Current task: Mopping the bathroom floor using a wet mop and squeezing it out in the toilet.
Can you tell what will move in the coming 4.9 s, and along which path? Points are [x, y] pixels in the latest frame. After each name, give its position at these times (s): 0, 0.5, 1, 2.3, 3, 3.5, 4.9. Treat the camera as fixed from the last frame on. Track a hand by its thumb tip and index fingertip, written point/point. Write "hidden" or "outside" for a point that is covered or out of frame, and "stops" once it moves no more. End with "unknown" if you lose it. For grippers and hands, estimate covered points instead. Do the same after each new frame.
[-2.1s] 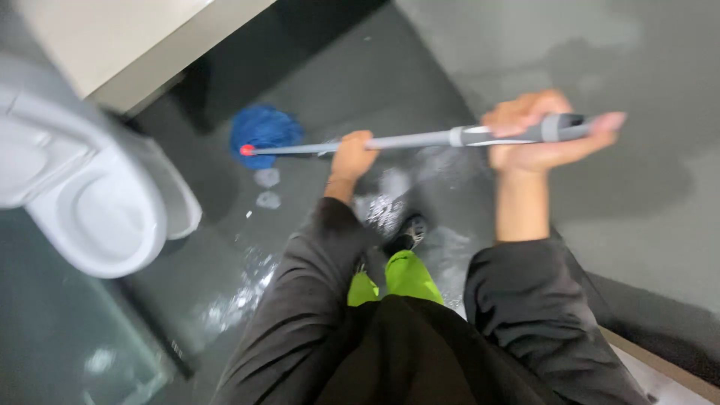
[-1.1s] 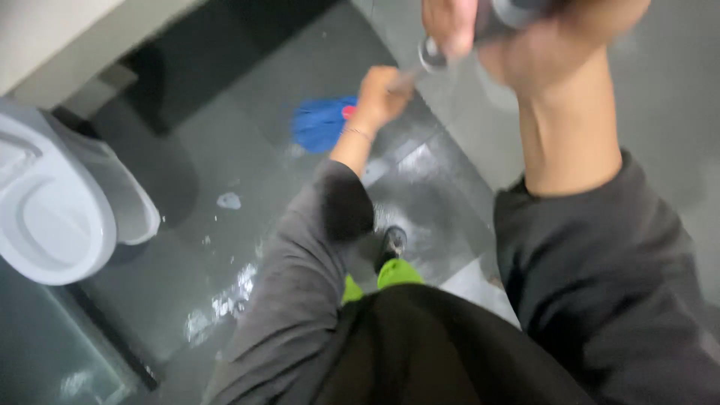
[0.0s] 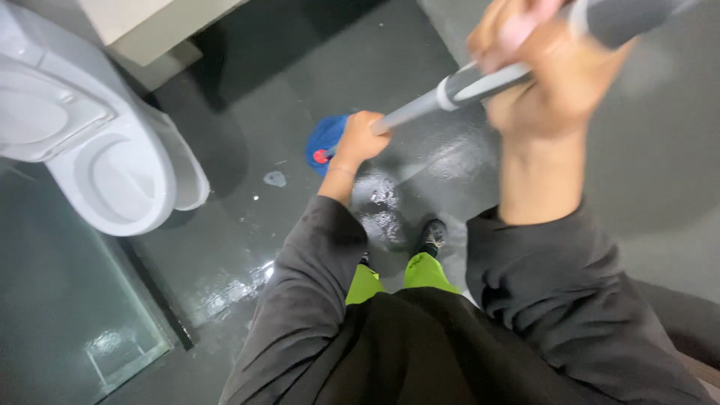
blue mop with grey handle: [394, 119] [286, 134] [317, 146] [590, 101] [491, 3] outside [609, 167]
left hand: [389, 132]/[384, 131] [305, 134]/[300, 132] [326, 151]/[318, 155] [600, 83]/[609, 28] outside outside [664, 135]/[637, 147]
right hand: [518, 24]/[528, 32] [272, 111]/[291, 126] [312, 104]/[335, 119] [606, 27]/[607, 32] [466, 40]/[467, 37] [465, 23]/[463, 31] [583, 186]/[588, 187]

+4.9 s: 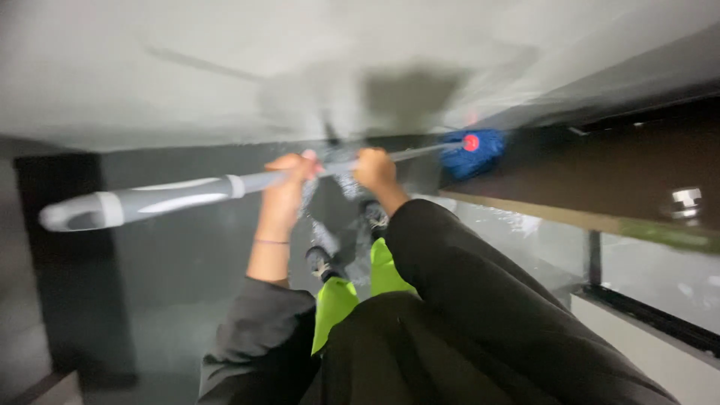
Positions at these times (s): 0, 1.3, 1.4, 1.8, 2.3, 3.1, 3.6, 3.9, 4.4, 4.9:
blue mop with grey handle: [335, 169] [297, 285] [284, 302] outside outside outside outside outside outside outside
left hand: [310, 158]/[313, 178] [250, 290]/[250, 312] [232, 317]/[234, 338] outside outside outside outside outside outside outside
right hand: [353, 169]/[357, 163] [317, 274]/[321, 267] [306, 286]/[309, 281] outside/[200, 400] outside [311, 404]/[314, 394] outside outside outside outside

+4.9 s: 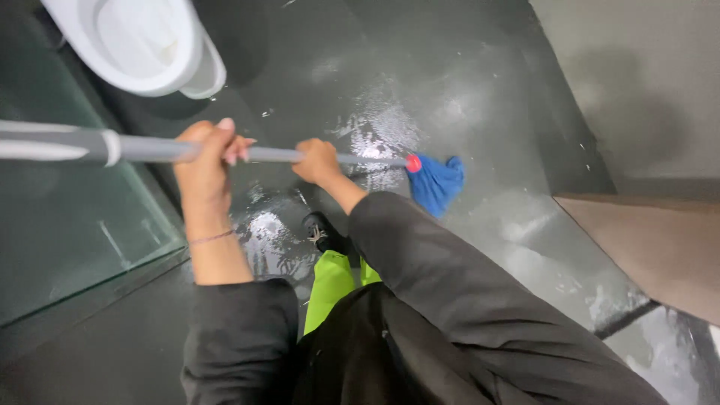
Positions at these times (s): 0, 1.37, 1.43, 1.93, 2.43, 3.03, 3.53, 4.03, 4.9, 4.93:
blue mop with grey handle: [273, 155] [296, 89] [315, 79] [254, 106] [165, 70] [195, 104] [275, 36] [327, 2] [204, 151] [208, 144]
left hand: [231, 124]/[219, 152] [254, 39]/[255, 31] [283, 62]/[269, 21] [294, 56]/[276, 75] [198, 60]/[189, 65] [215, 108]/[214, 112] [277, 40]/[280, 42] [349, 25]/[342, 29] [242, 151]/[242, 153] [247, 143]/[247, 145]
right hand: [295, 160]/[300, 157] [316, 130]/[316, 111] [307, 105]/[312, 79] unknown

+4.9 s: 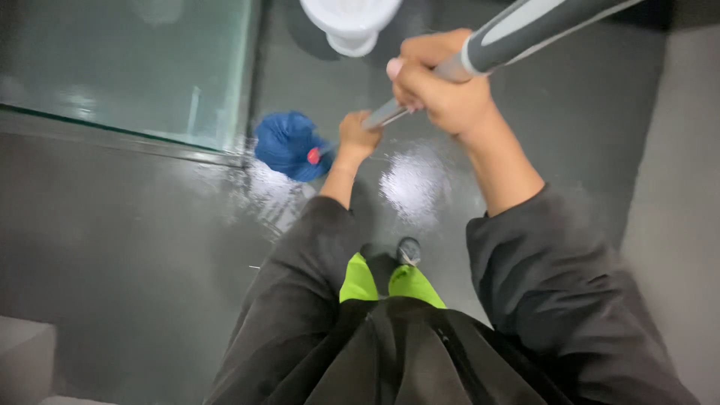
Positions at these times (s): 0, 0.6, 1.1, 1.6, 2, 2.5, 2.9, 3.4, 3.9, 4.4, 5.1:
blue mop with grey handle: [382, 115] [527, 164] [411, 168] [375, 185] [431, 170] [477, 168] [453, 151] [418, 170] [447, 178] [441, 187] [338, 59]
left hand: [384, 125]/[380, 126] [522, 154]/[514, 151] [394, 155]/[389, 155] [365, 169]/[357, 170] [432, 142]/[425, 143] [471, 166]/[457, 165] [429, 146]/[419, 142] [406, 152]/[396, 154] [452, 140]/[449, 136] [423, 73]/[419, 113] outside/[397, 23]
right hand: [400, 67]/[429, 97] [549, 146]/[576, 174] [453, 167]/[472, 183] [403, 208]/[431, 213] [443, 203]/[490, 207] [520, 172]/[547, 190] [527, 142]/[542, 155] [464, 188]/[494, 187] [419, 201]/[432, 182] [438, 117]/[428, 142] [399, 14]/[394, 20]

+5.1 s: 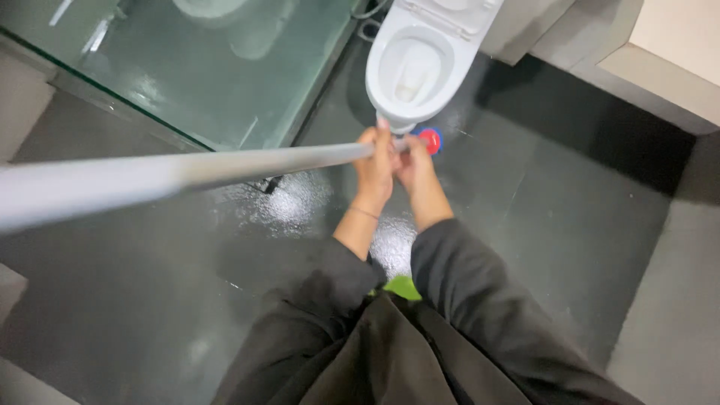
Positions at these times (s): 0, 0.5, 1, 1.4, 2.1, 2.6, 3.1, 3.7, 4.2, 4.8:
blue mop with grey handle: [343, 154] [363, 120] [443, 44] [446, 43] [437, 78] [431, 50] [427, 72] [440, 65] [429, 32] [420, 35]
left hand: [378, 124]/[382, 150] [426, 77]/[420, 83] outside outside [446, 21]/[433, 33] outside [418, 11]/[439, 20] [448, 29]/[412, 19] [413, 20]/[436, 31] [397, 1]/[411, 11]
right hand: [404, 134]/[399, 137] [413, 71]/[394, 78] [442, 49]/[432, 56] [472, 8]/outside [408, 17]/[417, 1] outside outside outside outside outside

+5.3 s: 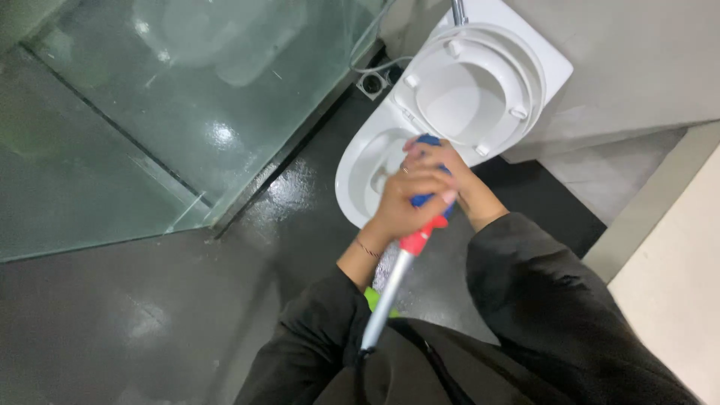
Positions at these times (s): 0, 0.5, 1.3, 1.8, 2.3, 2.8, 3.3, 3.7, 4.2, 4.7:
blue mop with grey handle: [412, 245] [427, 245] [433, 253] [432, 239] [425, 237] [408, 234] [328, 248] [276, 283] [188, 330] [166, 367]
left hand: [449, 197]/[450, 195] [448, 183]/[452, 173] [453, 188]/[458, 190] [446, 186]/[440, 183] [440, 188]/[414, 183] [418, 186]/[404, 186] [327, 216]/[330, 228] [281, 266]/[257, 259] [245, 310]/[239, 297] [276, 358]/[277, 340]
right hand: [421, 144]/[411, 145] [423, 129]/[417, 137] [406, 148]/[396, 139] [398, 150]/[395, 140] [391, 138]/[395, 138] [404, 131]/[407, 135] [370, 174]/[370, 172] [290, 218]/[288, 210] outside/[30, 404] outside

